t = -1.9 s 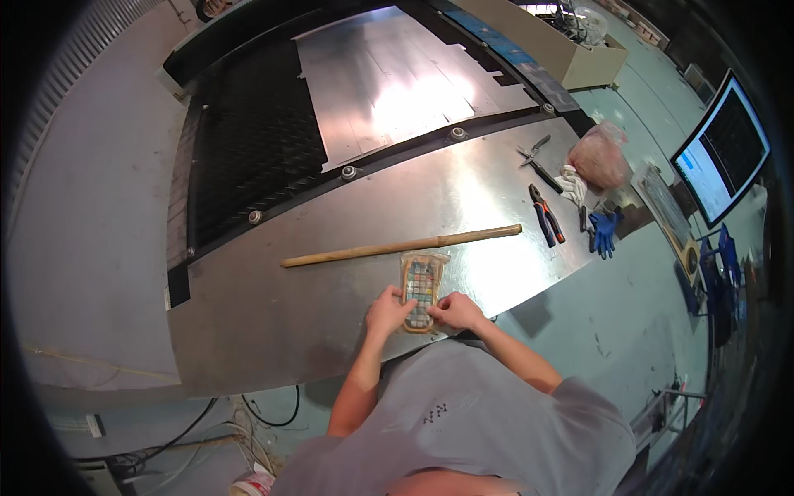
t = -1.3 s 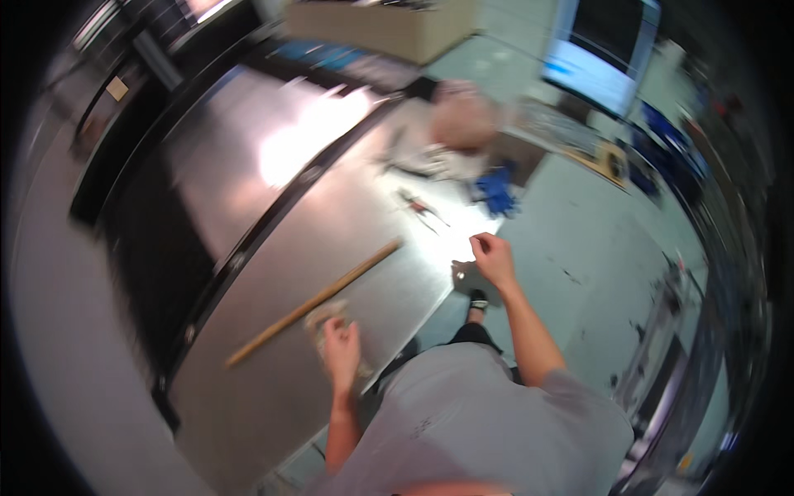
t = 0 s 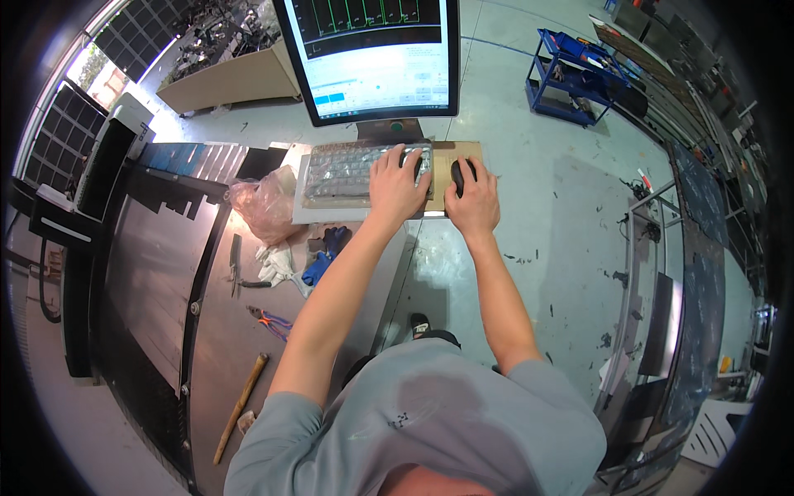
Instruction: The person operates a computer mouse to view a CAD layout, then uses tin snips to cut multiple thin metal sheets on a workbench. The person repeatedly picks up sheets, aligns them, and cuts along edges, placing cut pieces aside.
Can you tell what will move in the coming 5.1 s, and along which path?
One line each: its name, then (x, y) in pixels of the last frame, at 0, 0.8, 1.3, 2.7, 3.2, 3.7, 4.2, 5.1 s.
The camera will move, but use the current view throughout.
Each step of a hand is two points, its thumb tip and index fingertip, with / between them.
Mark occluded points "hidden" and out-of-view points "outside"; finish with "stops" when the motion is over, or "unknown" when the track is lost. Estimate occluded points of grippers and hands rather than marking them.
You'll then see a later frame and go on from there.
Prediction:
left hand: (427, 174)/(419, 153) (339, 166)/(319, 150) (325, 174)/(308, 167) (335, 165)/(320, 163) (333, 166)/(320, 164) (331, 168)/(318, 165) (326, 173)/(314, 169) (323, 178)/(311, 174)
right hand: (455, 186)/(461, 159) (454, 183)/(455, 155) (458, 185)/(459, 158) (472, 171)/(473, 147) (470, 172)/(470, 148) (469, 174)/(469, 151) (463, 182)/(464, 157) (458, 186)/(460, 164)

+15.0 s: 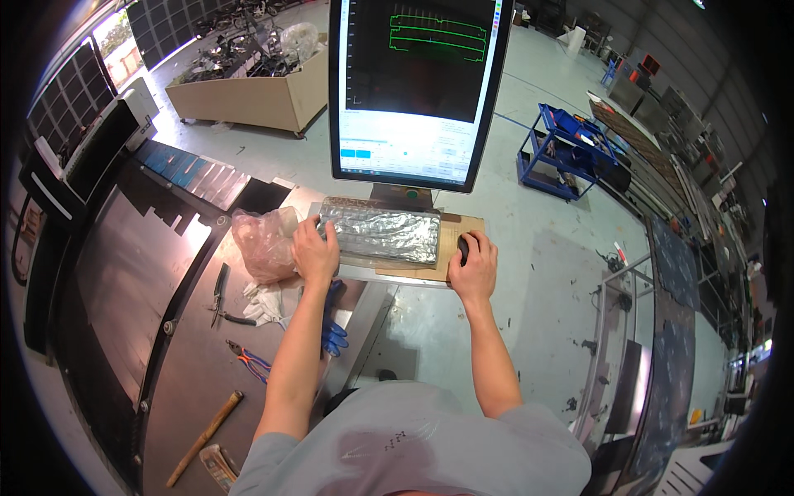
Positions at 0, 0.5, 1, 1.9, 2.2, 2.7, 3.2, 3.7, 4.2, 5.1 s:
plastic-wrapped yellow remote control: (220, 467) (220, 467) (220, 467) (220, 467) (225, 464) (220, 450) (211, 446) (217, 453) (222, 459) (219, 448)
black computer mouse: (466, 248) (469, 248) (471, 248) (440, 279) stops
left hand: (329, 224)/(316, 218) (329, 224)/(316, 218) (329, 225)/(317, 218) (252, 466)/(224, 476) (257, 463)/(241, 470) (248, 464)/(230, 448) (228, 458)/(218, 442) (241, 462)/(232, 455) (247, 464)/(238, 462) (243, 455)/(232, 445)
right hand: (461, 253)/(466, 237) (459, 253)/(466, 237) (462, 253)/(468, 237) (345, 317)/(331, 305) (259, 448)/(258, 438) (231, 439)/(235, 435) (217, 438)/(215, 429) (239, 451)/(231, 442) (240, 453)/(225, 447) (246, 449)/(232, 430)

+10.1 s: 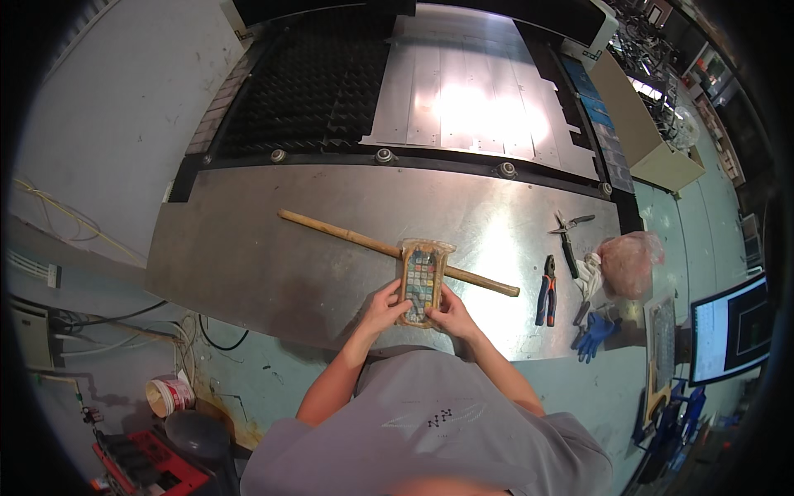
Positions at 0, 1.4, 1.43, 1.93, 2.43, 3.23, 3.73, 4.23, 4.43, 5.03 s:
plastic-wrapped yellow remote control: (421, 283) (398, 285) (399, 285) (414, 294) (417, 294) (406, 286) (409, 290) stops
left hand: (410, 302)/(406, 278) (388, 288)/(384, 272) (388, 288)/(385, 272) (410, 299)/(403, 287) (412, 299)/(406, 286) (402, 293)/(401, 279) (405, 298)/(405, 284) stops
right hand: (426, 311)/(427, 278) (406, 297)/(403, 294) (407, 297)/(404, 293) (421, 303)/(416, 296) (424, 302)/(419, 297) (414, 295)/(411, 292) (417, 300)/(412, 294) (425, 302)/(418, 296) stops

